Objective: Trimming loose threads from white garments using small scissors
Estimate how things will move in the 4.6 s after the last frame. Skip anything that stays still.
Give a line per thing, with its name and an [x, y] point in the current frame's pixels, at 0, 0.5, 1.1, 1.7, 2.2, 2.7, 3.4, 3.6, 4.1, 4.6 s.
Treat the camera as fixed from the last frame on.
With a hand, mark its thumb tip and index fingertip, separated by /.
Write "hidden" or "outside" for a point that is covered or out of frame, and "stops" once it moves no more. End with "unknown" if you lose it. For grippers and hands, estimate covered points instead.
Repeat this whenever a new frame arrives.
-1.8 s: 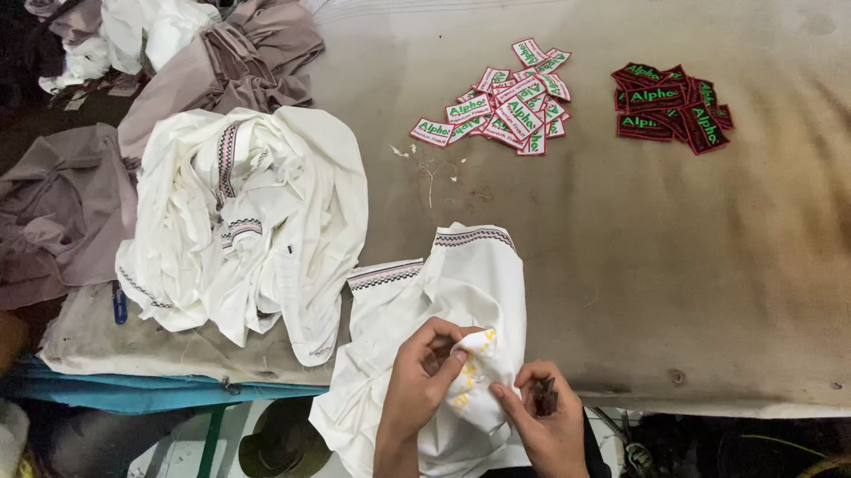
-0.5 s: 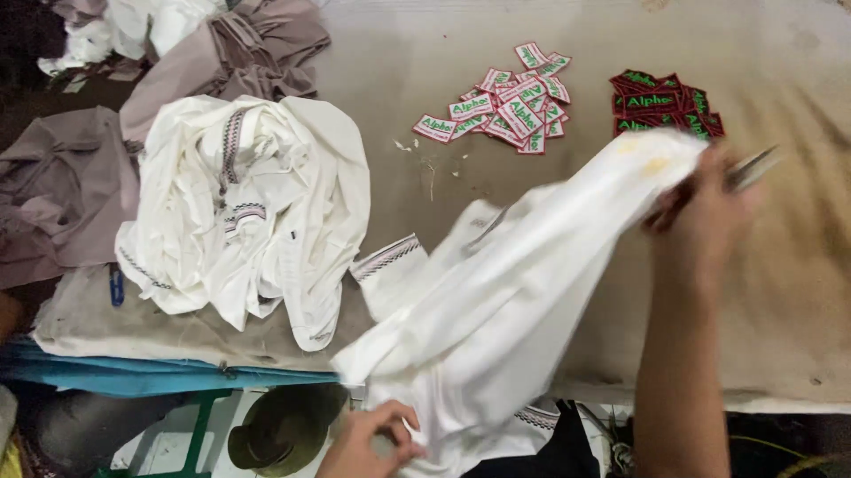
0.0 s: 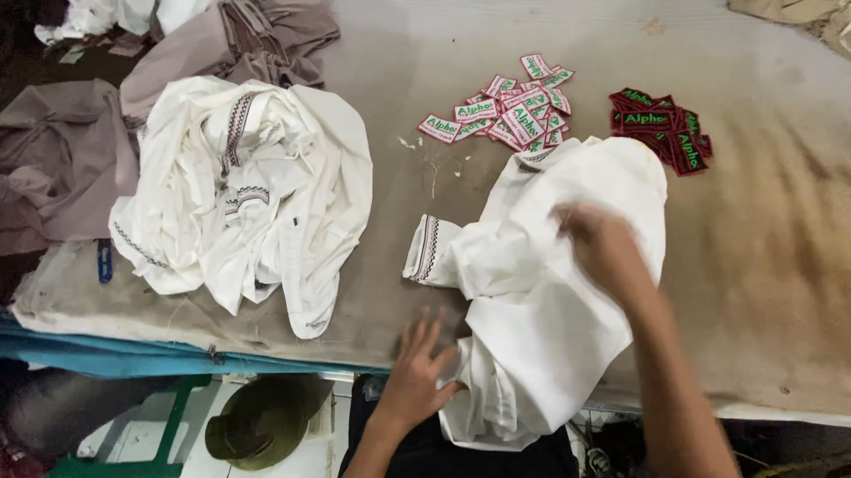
white shirt with embroidered trim: [552, 292] [560, 281] [559, 285] [562, 281] [564, 277] [567, 276] [570, 270] [569, 267] [572, 268] [563, 278]
small red thread snips: hidden hidden [523, 380] [456, 324] [447, 318] [451, 322] [443, 326] [441, 319] [494, 346] [670, 336]
left hand: [458, 386]/[454, 355] [430, 300]/[431, 292] [426, 289]/[429, 296] [436, 296]/[438, 293] [434, 298]/[438, 304] [424, 299]/[432, 298] [423, 304]/[427, 310] [427, 306]/[430, 311] [369, 310]/[389, 324] [495, 300]/[494, 295]
right hand: [576, 231]/[555, 223] [564, 379]/[571, 363] [517, 381]/[536, 365] [457, 331]/[474, 308] [446, 323]/[458, 312] [452, 327]/[463, 314] [445, 334]/[454, 330] [443, 324]/[453, 325] [481, 363]/[502, 337] [660, 346]/[668, 340]

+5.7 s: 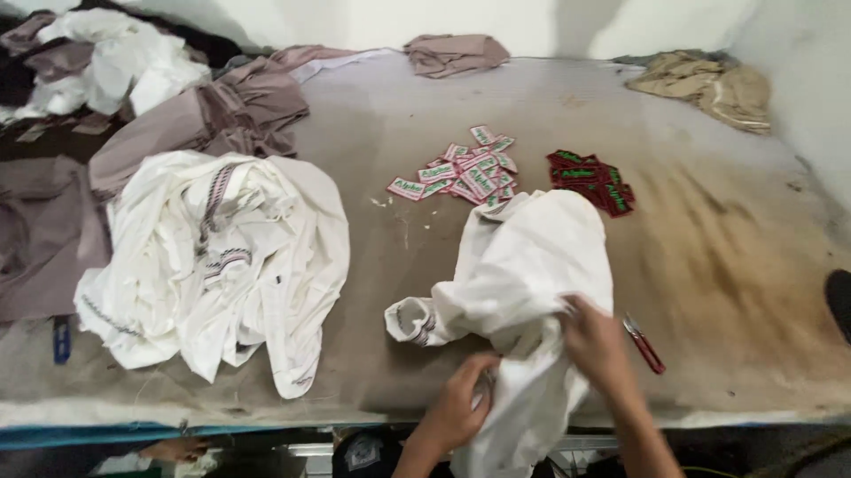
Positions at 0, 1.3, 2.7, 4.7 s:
white shirt with embroidered trim: [529, 299] [522, 257] [564, 248] [804, 66]
left hand: [486, 391]/[500, 363] [342, 127]/[372, 91] [378, 36]/[458, 49] [378, 349]/[375, 343]
right hand: [557, 315]/[556, 302] [631, 50]/[616, 57] [785, 31]/[778, 76] [795, 218]/[800, 216]

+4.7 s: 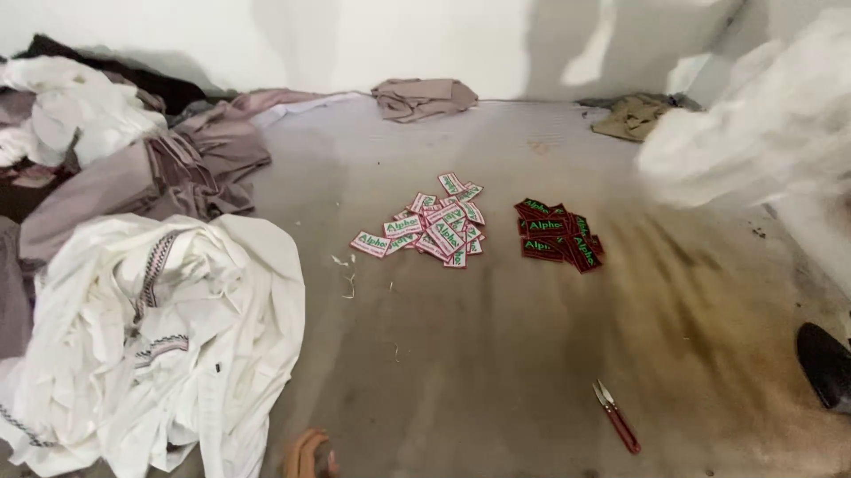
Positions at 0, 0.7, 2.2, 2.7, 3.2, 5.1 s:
white shirt with embroidered trim: [765, 133] [695, 393] stops
white shirt with embroidered trim: [229, 345] [229, 345] [274, 326] [467, 415] [413, 360] [305, 404]
small red thread snips: [616, 417] [608, 410] [419, 357] [696, 275] [692, 227] hidden
left hand: [328, 445]/[326, 434] [322, 447]/[312, 431] [243, 357]/[219, 324] [266, 349]/[261, 325] [124, 473]/[129, 430] outside
right hand: [765, 287]/[769, 283] [596, 413]/[618, 416] [414, 347]/[407, 319] [641, 240]/[657, 214] [610, 210]/[621, 214] [263, 474]/[280, 453]

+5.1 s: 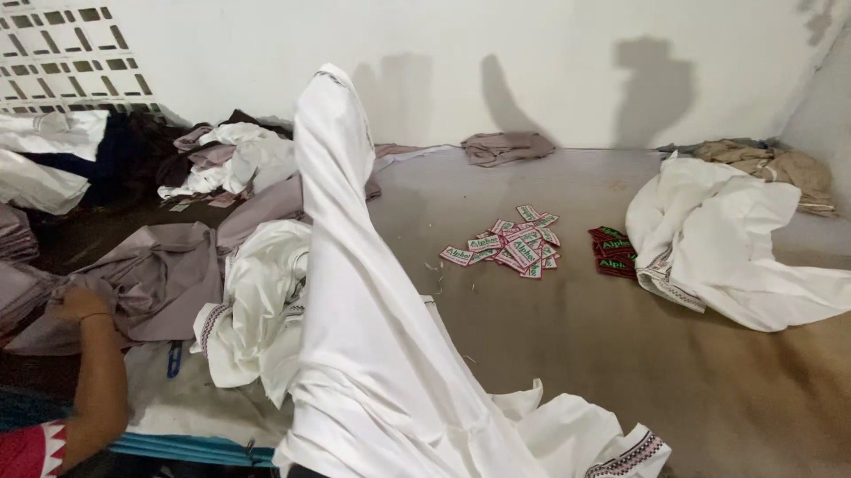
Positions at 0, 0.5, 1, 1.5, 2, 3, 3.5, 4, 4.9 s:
white shirt with embroidered trim: [399, 385] [497, 400] [533, 385] [520, 437] [540, 428] [553, 464] outside outside outside
small red thread snips: hidden [674, 293] [699, 213] hidden hidden outside outside outside outside
left hand: [94, 280]/[76, 277] [238, 368]/[235, 363] outside/[314, 462] outside outside outside outside outside outside
right hand: [386, 381]/[396, 373] [642, 270]/[646, 279] [689, 205]/[702, 214] [652, 359]/[673, 341] [481, 399]/[485, 401] [540, 466]/[521, 454] [542, 455]/[540, 461] [531, 477]/[526, 468] outside

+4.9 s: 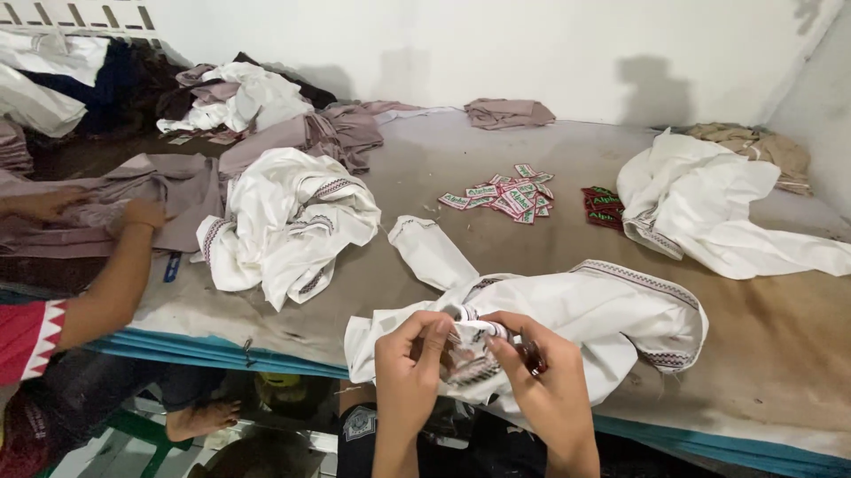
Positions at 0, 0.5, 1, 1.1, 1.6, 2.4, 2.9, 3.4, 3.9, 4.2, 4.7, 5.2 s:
small red thread snips: [531, 353] [547, 345] [511, 351] [509, 352] [504, 366] [463, 347] [466, 347] [464, 349] [465, 345] [527, 357] [539, 348] [544, 352]
left hand: [445, 320]/[455, 335] [328, 340]/[346, 290] [467, 331]/[461, 326] [459, 326]/[459, 324] [427, 313]/[423, 323] [430, 323]/[430, 331] [432, 327]/[434, 333] [438, 328]/[436, 337] [427, 325]/[429, 337] [424, 324]/[431, 331] [267, 324]/[159, 352] [466, 348]/[463, 332]
right hand: [492, 339]/[481, 327] [511, 327]/[501, 316] [493, 341]/[482, 325] [497, 339]/[479, 325] [493, 369]/[492, 350] [474, 346]/[458, 379] [479, 345]/[457, 376] [476, 346]/[457, 379] [473, 345]/[468, 385] [470, 355]/[504, 323] [491, 337]/[501, 331] [510, 352]/[495, 343]

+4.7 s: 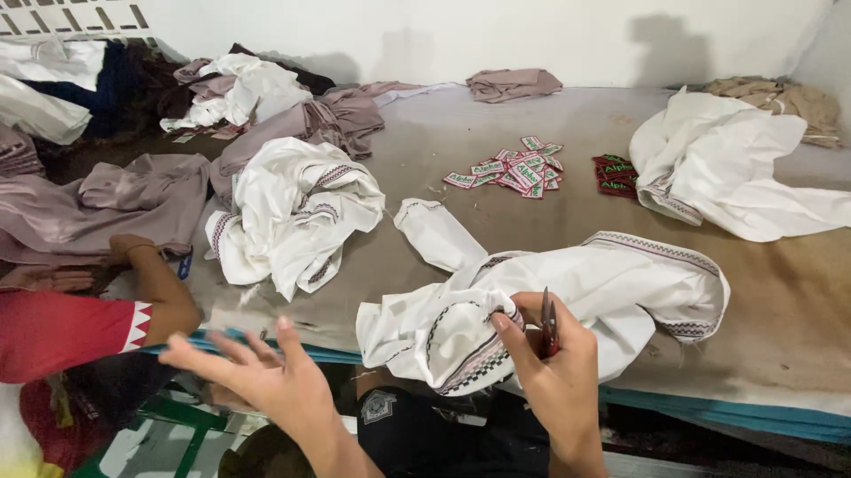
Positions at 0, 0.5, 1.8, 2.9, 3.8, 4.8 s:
white shirt with embroidered trim: [552, 292] [547, 292] [567, 299] [578, 303] [546, 298] [549, 292]
small red thread snips: [549, 327] [555, 330] [542, 356] [521, 328] [569, 320] [537, 325]
left hand: [270, 315]/[167, 348] [471, 330]/[469, 313] [470, 311]/[476, 309] [482, 329]/[492, 332] [342, 295]/[292, 279] [439, 311]/[445, 312]
right hand: [499, 318]/[509, 310] [520, 331]/[505, 323] [524, 361]/[544, 335] [525, 341]/[533, 328] [523, 322]/[531, 316] [511, 314]/[523, 301]

